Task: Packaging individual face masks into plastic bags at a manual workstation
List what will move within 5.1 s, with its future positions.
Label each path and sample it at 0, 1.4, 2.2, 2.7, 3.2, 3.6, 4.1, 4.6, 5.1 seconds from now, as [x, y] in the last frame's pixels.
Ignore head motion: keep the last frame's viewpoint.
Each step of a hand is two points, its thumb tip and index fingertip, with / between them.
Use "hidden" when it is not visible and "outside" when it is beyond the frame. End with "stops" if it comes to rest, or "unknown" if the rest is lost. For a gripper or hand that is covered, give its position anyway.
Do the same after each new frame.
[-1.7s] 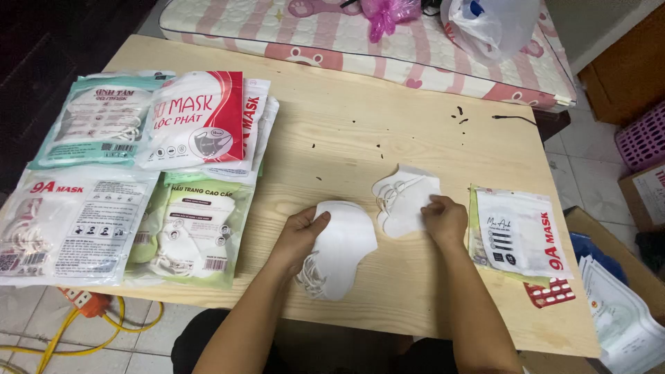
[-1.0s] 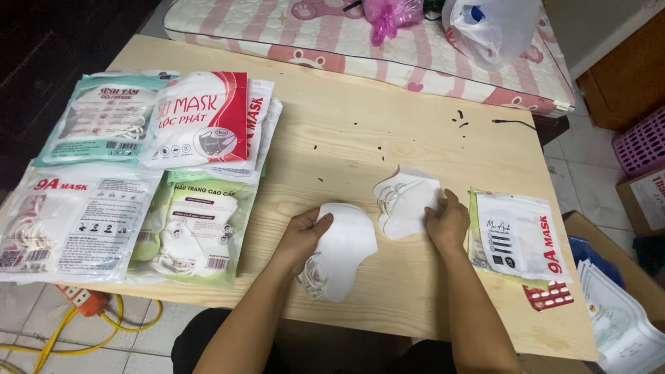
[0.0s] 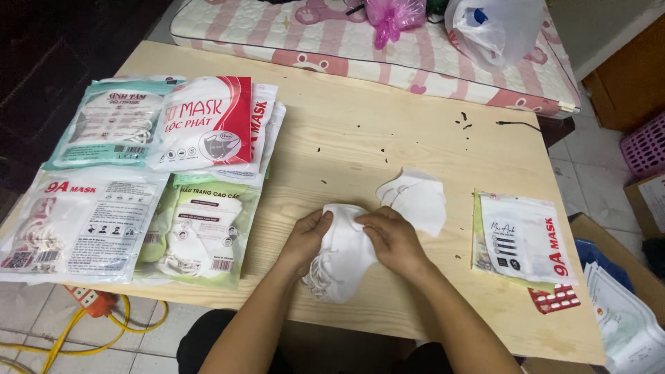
stack of white folded face masks: [416, 201] hidden [407, 187] [397, 190] [366, 227] [360, 247] [348, 237] [334, 241] [270, 210]
pile of white folded face masks: [340, 252] [340, 252] [339, 251] [336, 251] [326, 265] [324, 271] [324, 281] [324, 281] [345, 238]
left hand: [330, 214]/[341, 216] [327, 222]/[337, 213] [329, 217]/[332, 216] [327, 210]/[331, 214] [323, 205]/[335, 201] [327, 208]/[336, 205] [323, 207]/[334, 202] [329, 212]/[332, 203] [254, 192]/[251, 171]
right hand: [365, 227]/[357, 219] [428, 199]/[434, 183] [391, 172]/[417, 162] [423, 176]/[423, 163] [382, 198]/[371, 186] [371, 224]/[370, 215] [370, 214]/[372, 210] [359, 223]/[365, 217] [314, 291]/[303, 264]

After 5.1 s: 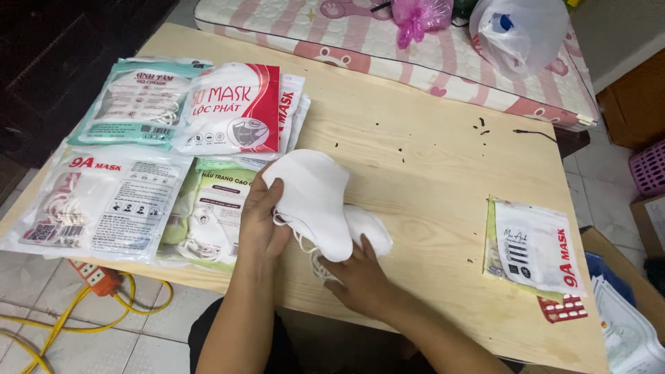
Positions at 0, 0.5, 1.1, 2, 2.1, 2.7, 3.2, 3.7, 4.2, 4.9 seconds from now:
stack of white folded face masks: [312, 199] [344, 224] [358, 241] [366, 238] [364, 238] [364, 237] [360, 242] [357, 239] [353, 234] [358, 233]
pile of white folded face masks: [363, 235] [419, 204] [417, 209] [427, 197] [427, 197] [427, 197] [427, 197] [421, 208] [430, 195] [430, 195]
left hand: [280, 182]/[278, 161] [322, 197]/[326, 186] [349, 213]/[354, 205] [341, 203]/[346, 200] [340, 204]/[347, 202] [341, 206]/[348, 205] [348, 200]/[354, 199] [345, 210]/[350, 204] [340, 206]/[344, 200] [333, 193]/[348, 197]
right hand: [327, 285]/[318, 258] [395, 237]/[390, 212] [427, 203]/[443, 189] [390, 216]/[396, 206] [384, 218]/[389, 209] [398, 208]/[395, 204] [384, 216]/[380, 215] [426, 205]/[449, 189] [448, 194]/[455, 188] [388, 213]/[390, 207]

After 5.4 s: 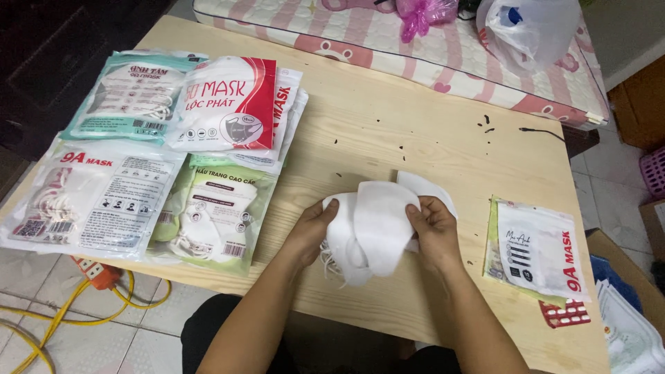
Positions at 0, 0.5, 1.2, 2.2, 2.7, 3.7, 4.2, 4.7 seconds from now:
stack of white folded face masks: [348, 237] [358, 237] [351, 236] [358, 232] [361, 232] [353, 239] [349, 241] [361, 238]
pile of white folded face masks: [428, 194] [428, 194] [421, 209] [429, 200] [429, 200] [427, 211] [454, 204] [454, 204]
left hand: [339, 199]/[346, 200] [350, 208]/[351, 203] [343, 210]/[349, 200] [336, 195]/[345, 201] [344, 191]/[353, 203] [340, 207]/[351, 200] [334, 193]/[347, 204] [337, 197]/[348, 203]
right hand: [413, 207]/[414, 204] [394, 209]/[394, 202] [435, 207]/[450, 191] [392, 214]/[396, 208] [390, 211]/[392, 206] [448, 200]/[457, 194] [424, 203]/[431, 190] [393, 213]/[396, 207]

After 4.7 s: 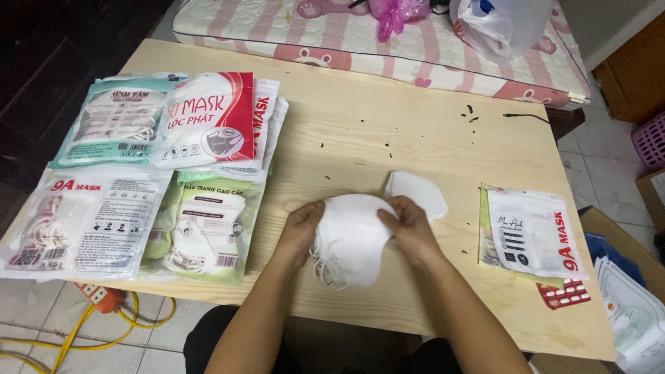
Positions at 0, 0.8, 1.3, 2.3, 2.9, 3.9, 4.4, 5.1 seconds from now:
stack of white folded face masks: [350, 238] [344, 242] [312, 231] [341, 238] [346, 238] [351, 249] [352, 253] [352, 233]
pile of white folded face masks: [418, 194] [418, 194] [418, 194] [407, 207] [415, 205] stops
left hand: [323, 200]/[334, 205] [335, 210]/[336, 205] [314, 209]/[317, 192] [333, 220]/[338, 209] [331, 204]/[334, 206] [327, 197]/[338, 216] [312, 203]/[338, 199] [345, 217]/[343, 210]
right hand: [380, 211]/[383, 204] [369, 217]/[371, 207] [416, 204]/[435, 191] [414, 205]/[424, 193] [358, 223]/[366, 205] [352, 251]/[353, 232] [358, 240]/[355, 240] [395, 217]/[379, 195]

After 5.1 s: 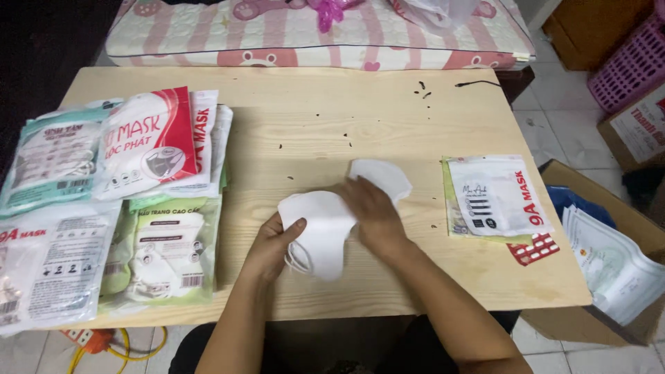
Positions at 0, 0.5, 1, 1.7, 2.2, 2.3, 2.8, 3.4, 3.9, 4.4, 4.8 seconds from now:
stack of white folded face masks: [317, 231] [319, 217] [307, 253] [302, 259] [302, 258] [302, 258] [307, 257] stops
left hand: [306, 216]/[305, 210] [299, 213]/[283, 196] [279, 213]/[301, 220] [276, 208]/[300, 233] [276, 210]/[308, 237] [275, 211]/[308, 235] [282, 211]/[310, 229] [285, 212]/[316, 219] [283, 209]/[314, 217] [283, 210]/[313, 219] [285, 209]/[309, 218]
right hand: [357, 208]/[337, 189] [337, 221]/[341, 206] [311, 285]/[307, 252] [320, 265]/[309, 243] [324, 256]/[311, 233] [323, 258]/[311, 231] [318, 261]/[312, 247] [328, 250]/[313, 249] [331, 250]/[315, 240] [323, 256]/[313, 232] [319, 261]/[311, 244]

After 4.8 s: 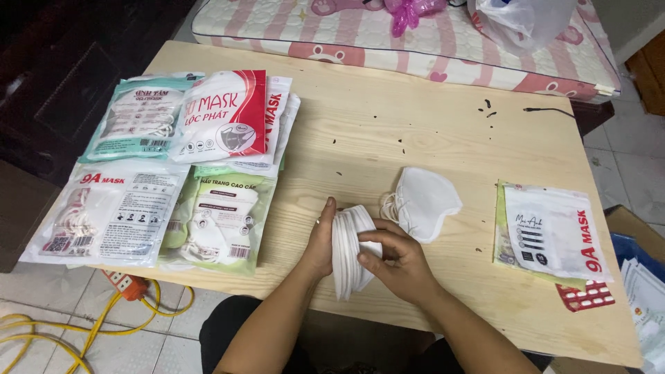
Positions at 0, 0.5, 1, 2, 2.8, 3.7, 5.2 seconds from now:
stack of white folded face masks: [353, 249] [352, 249] [351, 250] [352, 249] [353, 249] [369, 233] [323, 206]
left hand: [334, 200]/[355, 213] [333, 199]/[358, 212] [331, 201]/[358, 214] [330, 200]/[350, 220] [335, 198]/[355, 215] [334, 193]/[340, 195] [329, 220]/[313, 202]
right hand: [363, 256]/[358, 238] [363, 257]/[356, 237] [370, 249]/[357, 229] [354, 268]/[352, 240] [367, 245]/[364, 218] [392, 221]/[392, 205] [471, 197]/[474, 169]

